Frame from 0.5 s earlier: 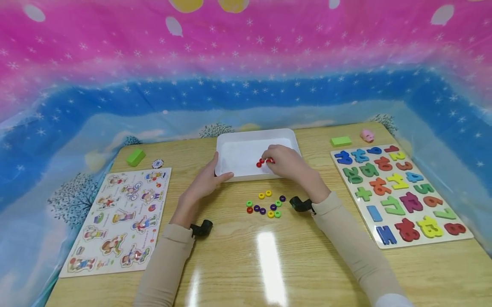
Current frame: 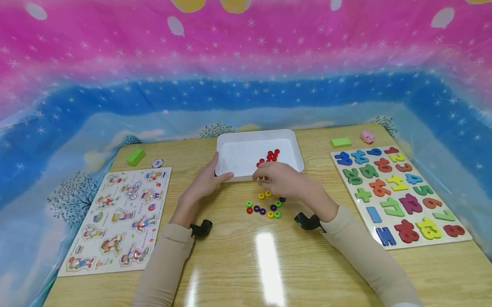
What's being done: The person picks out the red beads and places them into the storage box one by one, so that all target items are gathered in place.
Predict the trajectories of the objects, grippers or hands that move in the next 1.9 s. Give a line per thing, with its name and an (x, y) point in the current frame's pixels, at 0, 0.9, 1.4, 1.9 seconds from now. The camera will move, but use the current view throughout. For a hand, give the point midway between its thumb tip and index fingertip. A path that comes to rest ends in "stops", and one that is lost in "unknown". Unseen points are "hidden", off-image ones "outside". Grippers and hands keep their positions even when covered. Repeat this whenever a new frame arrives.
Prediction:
red bead: (250, 211) (249, 210) (248, 205) (252, 181)
right hand: (258, 184) (251, 212) (249, 209) (252, 185)

